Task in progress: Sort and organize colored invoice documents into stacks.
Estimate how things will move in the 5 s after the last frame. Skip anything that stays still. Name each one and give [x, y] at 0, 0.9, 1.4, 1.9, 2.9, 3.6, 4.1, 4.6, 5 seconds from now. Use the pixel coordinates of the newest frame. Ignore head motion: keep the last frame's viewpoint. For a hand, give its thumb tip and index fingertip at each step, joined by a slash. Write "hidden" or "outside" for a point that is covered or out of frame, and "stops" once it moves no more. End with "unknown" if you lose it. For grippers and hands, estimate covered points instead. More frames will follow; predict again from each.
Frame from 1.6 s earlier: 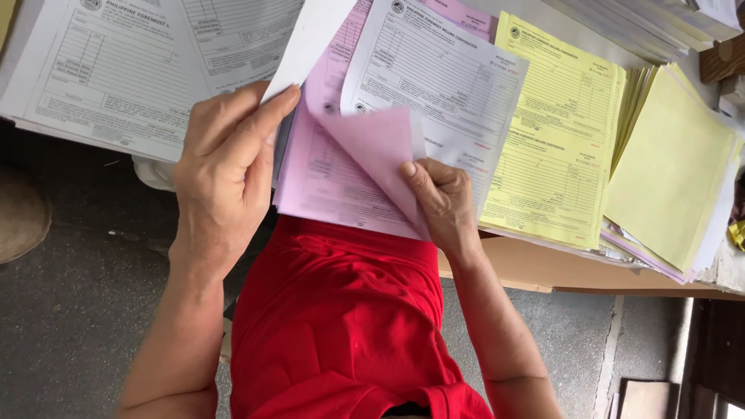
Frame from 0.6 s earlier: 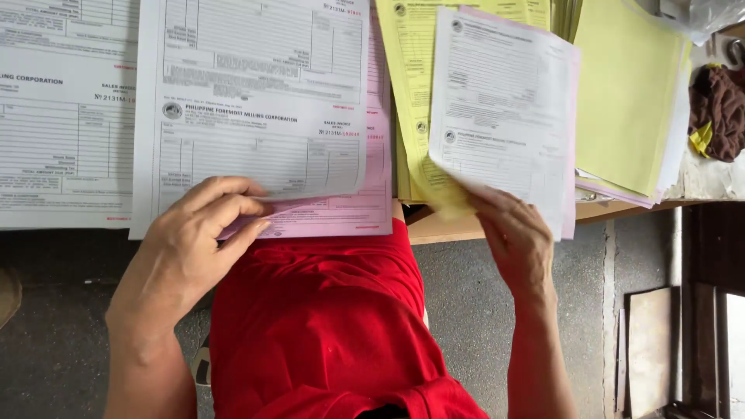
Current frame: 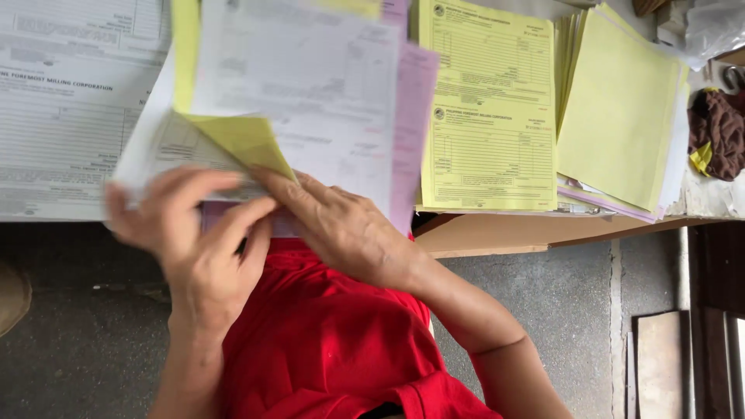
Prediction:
thin bundle of white, pink and yellow invoices: [309, 99] [516, 128] [511, 112] [508, 105] [348, 93] [504, 120] [503, 109] [477, 71] [341, 95]
white invoice sheet: [64, 105] [64, 105] outside [143, 114] hidden hidden hidden hidden hidden
white invoice sheet: hidden hidden hidden outside outside [118, 126] [234, 99] [284, 104] hidden
left hand: [274, 213]/[267, 210] [96, 250]/[76, 188] [31, 228]/[10, 216] [200, 198]/[232, 187] [116, 230]/[79, 153] unknown
right hand: [302, 219]/[276, 158] [480, 232]/[487, 220] [515, 214]/[522, 211] [531, 175]/[532, 171] [402, 119]/[411, 70] [480, 229]/[485, 210] [499, 203]/[506, 193] [466, 147]/[449, 112] [363, 141]/[356, 111]

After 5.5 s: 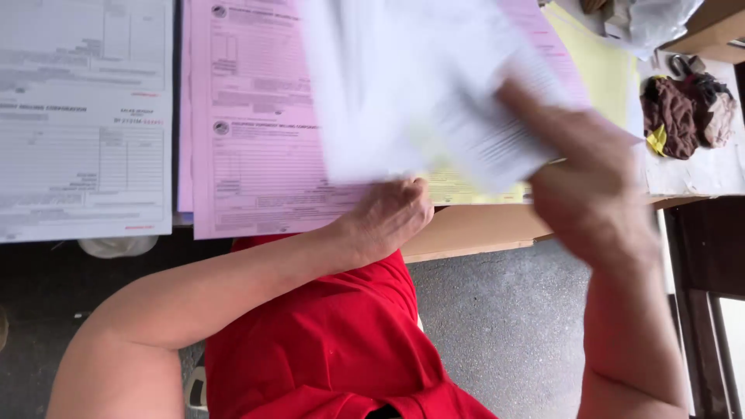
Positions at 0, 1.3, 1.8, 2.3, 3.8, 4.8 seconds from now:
thick stack of yellow, pink and white invoices: [600, 81] [600, 81] [600, 81] [600, 81] [600, 81] [618, 141]
thin bundle of white, pink and yellow invoices: [431, 81] [541, 72] [496, 71] [488, 78] hidden hidden
left hand: [414, 202]/[413, 198] [402, 14]/[390, 6] [403, 19]/outside [385, 38]/outside [298, 171]/[298, 148] [299, 171]/[298, 150]
right hand: [525, 134]/[519, 120] [602, 97]/[683, 80] [581, 104]/[645, 74] [575, 74]/[625, 50] [582, 178]/[625, 193] [611, 189]/[604, 186]

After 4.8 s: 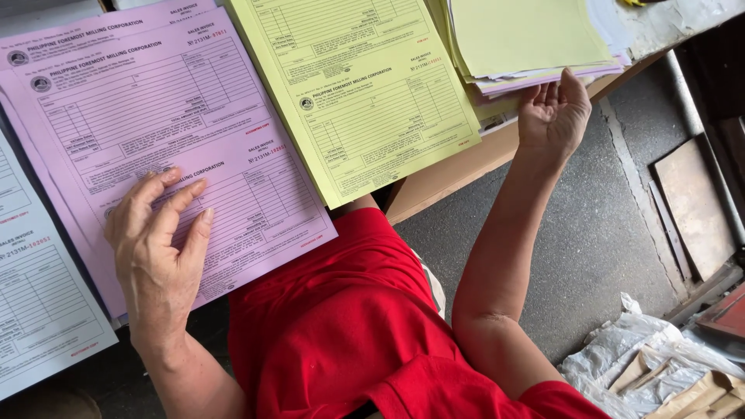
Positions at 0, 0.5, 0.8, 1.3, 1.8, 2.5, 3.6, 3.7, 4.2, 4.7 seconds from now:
left hand: [213, 215]/[201, 195] [215, 215]/[203, 192] [215, 214]/[204, 193] [215, 213]/[203, 194] [182, 213]/[164, 182] [75, 213]/[68, 194] [87, 214]/[75, 201] [87, 213]/[74, 198] [87, 214]/[74, 200] [95, 209]/[78, 190]
right hand: [572, 71]/[568, 67] [557, 61]/[595, 42] [547, 61]/[591, 40] [631, 45]/[630, 47] [604, 19]/[603, 37] [605, 0]/outside outside outside/[626, 0] outside [612, 29]/[583, 27]

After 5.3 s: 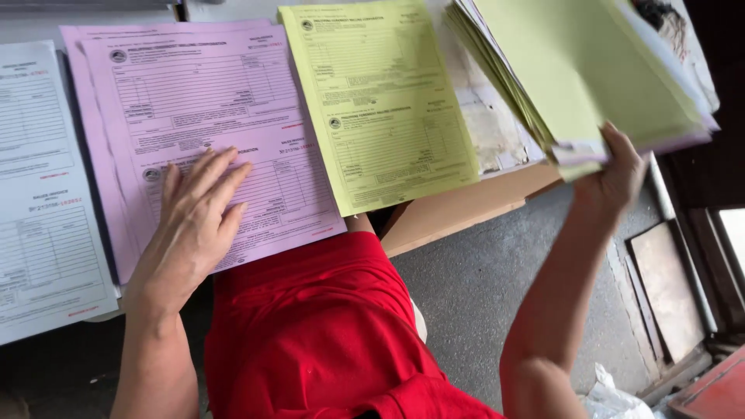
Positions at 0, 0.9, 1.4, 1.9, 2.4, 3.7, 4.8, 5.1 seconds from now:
thick stack of yellow, pink and white invoices: [582, 70] [261, 183] [126, 80] [73, 133] [130, 130] [217, 206] [113, 152] [136, 151]
left hand: [244, 204]/[245, 164] [189, 172]/[193, 182] outside outside [8, 231]/outside [154, 193]/[114, 164] [30, 224]/outside [33, 206]/outside
right hand: [609, 129]/[641, 108] [308, 149]/[310, 104] [400, 65]/[388, 57] [331, 103]/[360, 15] [291, 116]/[302, 67] [284, 166]/[267, 121] [313, 115]/outside [325, 114]/[317, 19]

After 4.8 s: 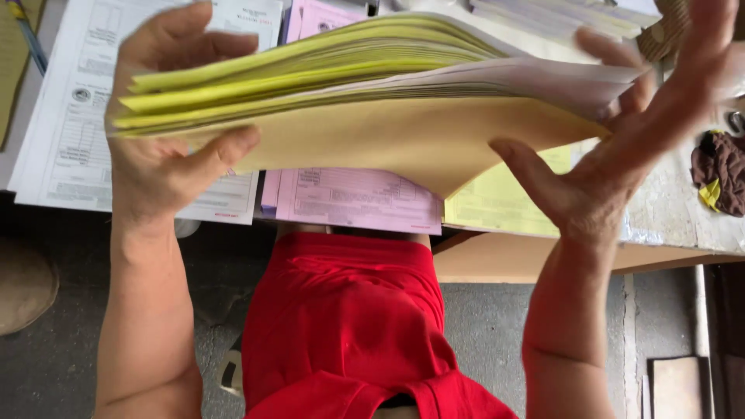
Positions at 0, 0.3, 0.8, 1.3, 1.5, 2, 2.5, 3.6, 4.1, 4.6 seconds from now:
thick stack of yellow, pink and white invoices: [367, 111] [356, 114] [344, 88] [342, 102] [349, 100] [300, 159] [356, 164] [364, 76] [368, 84] [343, 72]
left hand: [262, 136]/[208, 31] [264, 123]/[205, 27] [241, 107]/[203, 64] [219, 117]/[210, 104] [233, 59]/[228, 42] [267, 80]/[274, 70] [298, 144]/[265, 82] [198, 99]/[198, 68] [160, 82]/[178, 15] unknown
right hand: [499, 142]/[677, 67] [485, 143]/[557, 75] [507, 122]/[549, 84] [450, 148]/[465, 110] [448, 103]/[449, 81] [420, 178]/[392, 116] [429, 165]/[460, 89] [546, 116]/[595, 86] [512, 101]/[530, 42] [516, 90]/[556, 57]

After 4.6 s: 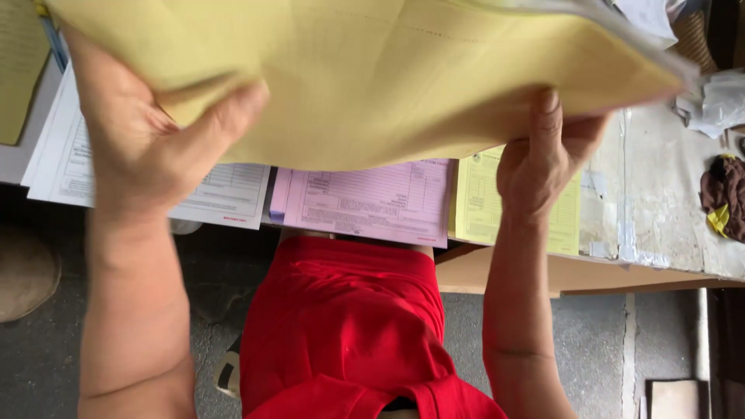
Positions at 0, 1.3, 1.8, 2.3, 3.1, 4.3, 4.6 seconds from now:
thick stack of yellow, pink and white invoices: [361, 76] [318, 153] [347, 161] [361, 166] [349, 103] [368, 120] [330, 140]
right hand: [535, 104]/[576, 73] [426, 185]/[413, 123] [449, 170]/[458, 105] [465, 142]/[454, 143] [511, 163]/[614, 84] [463, 126]/[464, 106] [435, 172]/[423, 134]

